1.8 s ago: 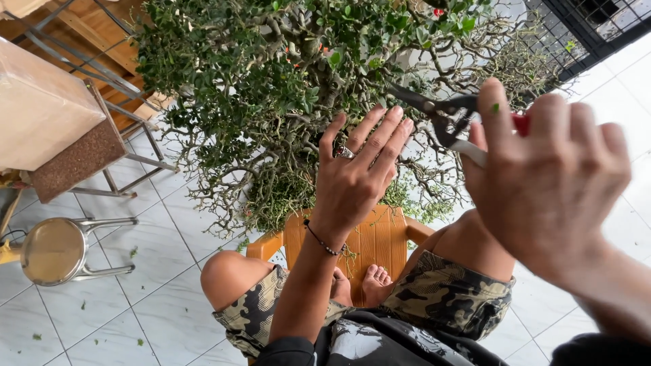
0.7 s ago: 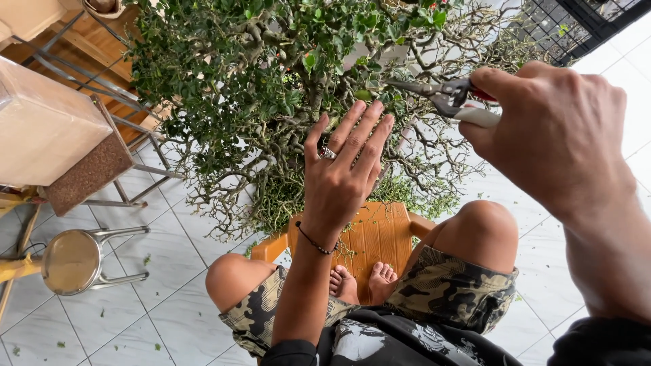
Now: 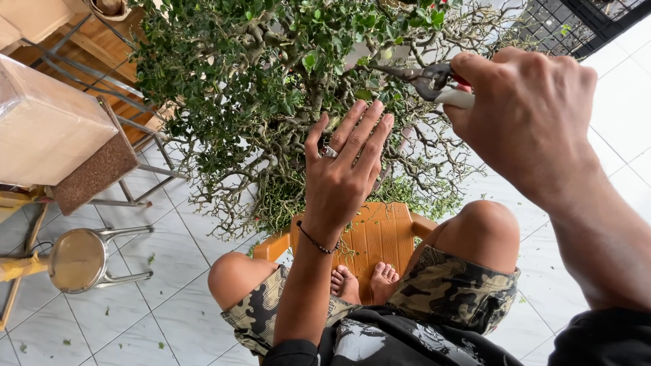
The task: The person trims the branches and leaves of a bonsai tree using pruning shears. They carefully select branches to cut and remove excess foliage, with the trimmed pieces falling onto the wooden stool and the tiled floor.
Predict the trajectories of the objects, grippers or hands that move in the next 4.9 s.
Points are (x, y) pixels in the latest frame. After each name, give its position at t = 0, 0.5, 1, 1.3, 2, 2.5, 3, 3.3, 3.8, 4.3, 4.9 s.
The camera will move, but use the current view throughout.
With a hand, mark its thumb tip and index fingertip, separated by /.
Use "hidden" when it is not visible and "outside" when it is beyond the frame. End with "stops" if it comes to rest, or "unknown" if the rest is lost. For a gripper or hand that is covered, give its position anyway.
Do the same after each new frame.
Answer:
red and white handled pruning shears: (437, 83) (529, 87) (561, 118) (557, 120) (553, 129) (494, 172) (432, 142) (434, 137) (425, 138) (420, 131) (418, 123)
left hand: (375, 141)/(389, 118) (350, 96)/(355, 74) (343, 76)/(336, 81) (298, 61)/(299, 70) (272, 276)/(268, 281) (273, 259)/(274, 249) (243, 271)/(234, 259) stops
right hand: (467, 82)/(457, 67) (506, 89)/(516, 64) (538, 111)/(550, 97) (538, 113)/(547, 100) (539, 121)/(546, 112) (495, 187)/(475, 156) (432, 162)/(461, 131) (430, 156)/(469, 122) (421, 161)/(452, 126) (408, 157)/(454, 122) (404, 147)/(447, 115)

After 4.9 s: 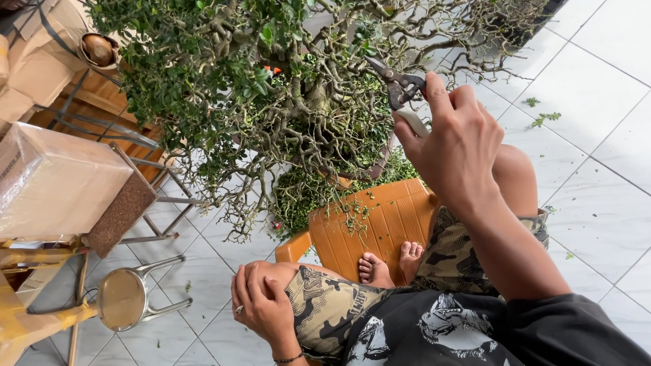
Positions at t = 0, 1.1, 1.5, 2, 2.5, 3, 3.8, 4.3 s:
red and white handled pruning shears: (405, 91) (399, 82) (391, 77) (470, 42) (431, 90) (429, 91) (428, 83) (450, 68)
right hand: (397, 119)/(433, 76) (395, 106)/(438, 56) (389, 95)/(425, 78) (474, 70)/(496, 31) (415, 109)/(431, 107) (413, 102)/(427, 106) (410, 99)/(428, 98) (448, 91)/(466, 65)

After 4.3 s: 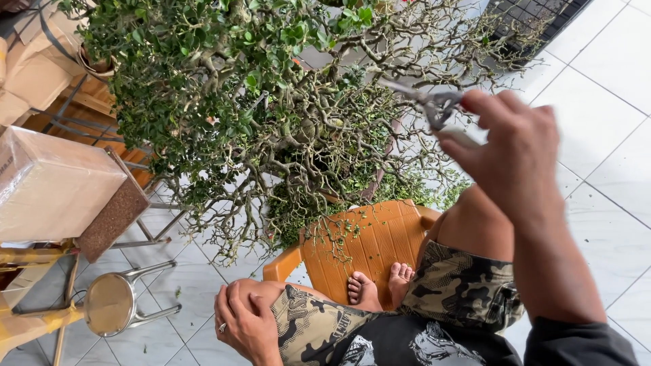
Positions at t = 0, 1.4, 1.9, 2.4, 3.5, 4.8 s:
red and white handled pruning shears: (442, 108) hidden (408, 70) (462, 53) (543, 158) (500, 93)
left hand: (252, 298)/(238, 285) (254, 299)/(239, 288) (255, 300)/(239, 287) (254, 300)/(240, 289) (289, 84)/(293, 94) (341, 300)/(338, 288)

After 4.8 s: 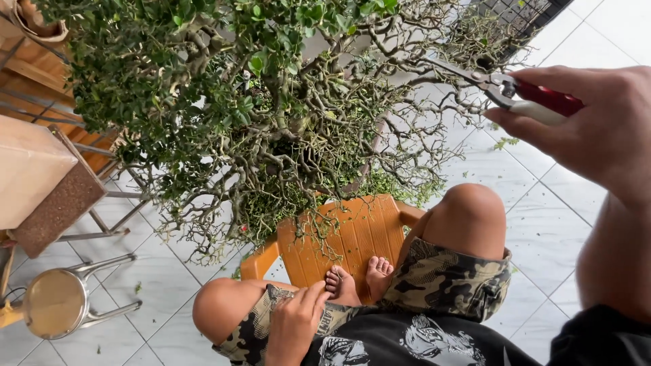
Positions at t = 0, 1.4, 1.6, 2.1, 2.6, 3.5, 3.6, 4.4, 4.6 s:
red and white handled pruning shears: (503, 90) (426, 109) (436, 111) (406, 89) (429, 119) (426, 103) (423, 105) (420, 107) (419, 111)
left hand: (327, 297)/(323, 284) (349, 102)/(344, 76) (343, 105)/(341, 84) (333, 106)/(345, 89) (337, 111)/(345, 96) (335, 112)/(346, 97) stops
right hand: (496, 117)/(515, 76) (427, 128)/(433, 118) (431, 128)/(442, 127) (390, 110)/(405, 85) (445, 142)/(441, 114) (448, 116)/(450, 90) (454, 111)/(445, 93) (443, 117)/(437, 102) (446, 127)/(435, 108)

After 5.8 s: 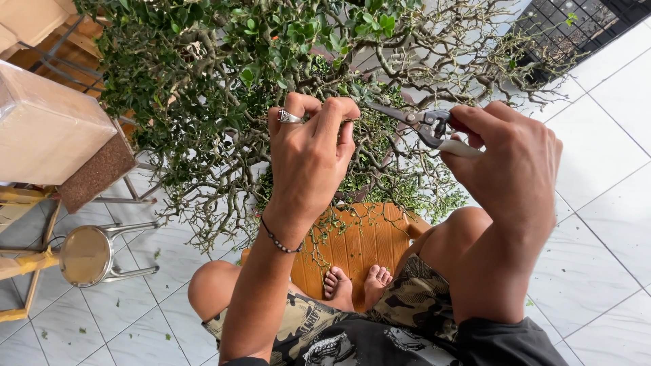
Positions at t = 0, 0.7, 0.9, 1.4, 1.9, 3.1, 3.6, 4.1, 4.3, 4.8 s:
red and white handled pruning shears: (433, 127) (421, 135) (415, 142) (412, 148) (427, 152) (412, 148) (429, 129) (411, 111) (399, 110) (390, 107)
left hand: (344, 122)/(353, 115) (346, 123)/(352, 111) (344, 122)/(352, 110) (343, 122)/(353, 112) (344, 122)/(352, 114) (350, 124)/(359, 115) (353, 122)/(361, 115) (358, 122)/(367, 118) stops
right hand: (458, 143)/(451, 120) (439, 154)/(440, 129) (434, 165)/(434, 151) (413, 167)/(441, 135) (425, 176)/(458, 128) (402, 161)/(447, 123) (420, 143)/(484, 168) (474, 126)/(500, 109) (474, 114)/(481, 138) (456, 110)/(473, 142)

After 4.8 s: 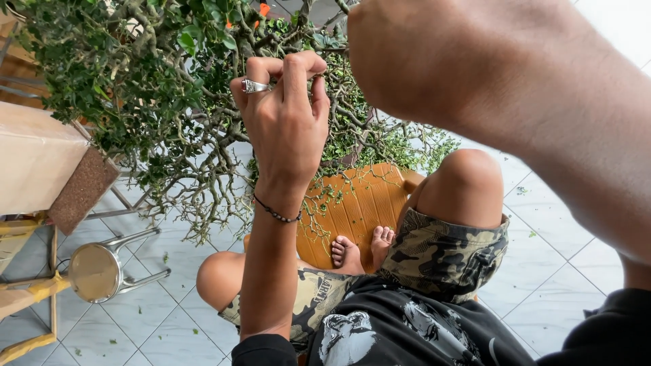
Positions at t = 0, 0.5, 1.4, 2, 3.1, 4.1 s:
red and white handled pruning shears: (341, 50) (417, 4) (338, 8) outside (320, 5) (330, 10)
left hand: (314, 77)/(321, 67) (317, 76)/(316, 67) (321, 77)/(302, 65) (315, 76)/(303, 69) (320, 77)/(304, 69) (323, 72)/(308, 67)
right hand: (414, 39)/(437, 72) (407, 36)/(434, 26) (329, 53)/(341, 20) (349, 28)/outside (334, 29)/(328, 7) (346, 32)/(345, 22)

